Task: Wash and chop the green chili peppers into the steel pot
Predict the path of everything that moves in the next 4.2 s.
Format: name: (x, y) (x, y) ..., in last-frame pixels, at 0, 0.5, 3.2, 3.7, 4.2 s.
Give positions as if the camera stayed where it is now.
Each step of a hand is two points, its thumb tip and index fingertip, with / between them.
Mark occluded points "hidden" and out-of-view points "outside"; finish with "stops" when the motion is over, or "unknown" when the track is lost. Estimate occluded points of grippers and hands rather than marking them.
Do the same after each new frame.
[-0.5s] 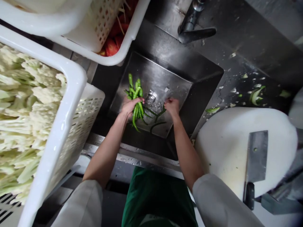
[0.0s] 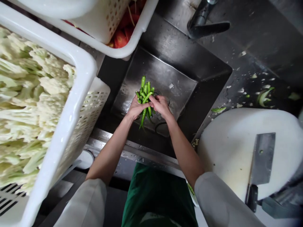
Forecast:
bunch of green chili peppers: (145, 100) (125, 97) (145, 104) (137, 103) (140, 99)
left hand: (153, 103)/(147, 95) (127, 88)/(128, 90) (150, 100)/(150, 99) (142, 98)/(142, 98) (145, 98)/(142, 96)
right hand: (149, 95)/(153, 103) (159, 108)/(159, 107) (170, 110)/(170, 106) (172, 102)/(172, 102) unknown

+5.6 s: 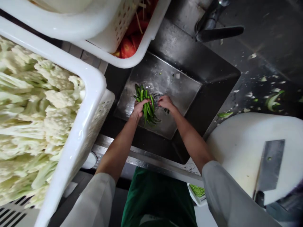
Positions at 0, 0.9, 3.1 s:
bunch of green chili peppers: (146, 104) (148, 101) (58, 211)
left hand: (150, 100)/(147, 99) (152, 97)/(150, 94) (59, 211)/(65, 207)
right hand: (156, 104)/(155, 104) (152, 97)/(152, 97) unknown

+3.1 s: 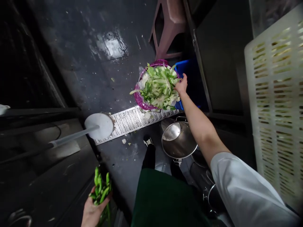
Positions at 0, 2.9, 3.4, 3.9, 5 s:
bunch of green chili peppers: (101, 188) outside outside outside outside

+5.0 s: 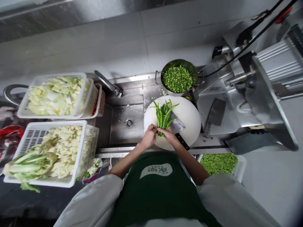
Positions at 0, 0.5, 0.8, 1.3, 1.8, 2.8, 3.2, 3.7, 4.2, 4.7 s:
bunch of green chili peppers: (163, 117) (150, 129) (149, 127) (148, 128) (154, 127) (160, 123) (159, 124) stops
black-handled steel cleaver: (177, 125) (177, 125) (177, 125) (177, 125) (172, 122) (186, 123) (186, 121) (176, 120) (173, 121) (172, 121)
right hand: (158, 129)/(159, 127) (154, 131)/(155, 128) (153, 133)/(154, 129) (159, 130)/(156, 125) (173, 136)/(173, 126) (182, 138)/(182, 137) (184, 137)/(184, 136) (178, 137)/(178, 135) stops

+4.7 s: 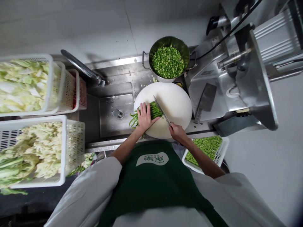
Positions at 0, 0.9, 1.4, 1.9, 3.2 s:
black-handled steel cleaver: (162, 110) (160, 110) (158, 108) (161, 105) (181, 120)
left hand: (158, 116)/(150, 105) (154, 115)/(150, 106) (152, 115)/(150, 107) (151, 116)/(149, 107) (188, 133)/(195, 121)
right hand: (169, 127)/(169, 125) (167, 123)/(169, 124) (164, 118)/(166, 120) (168, 113)/(169, 115) (189, 135)/(190, 134)

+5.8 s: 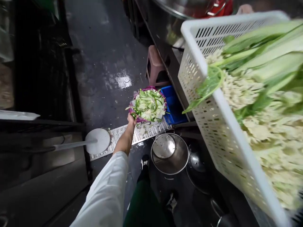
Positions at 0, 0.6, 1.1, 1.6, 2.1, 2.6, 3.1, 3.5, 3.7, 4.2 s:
purple basket of vegetable scraps: (148, 105) (147, 111) stops
left hand: (131, 114)/(133, 113) (155, 177)/(152, 176) unknown

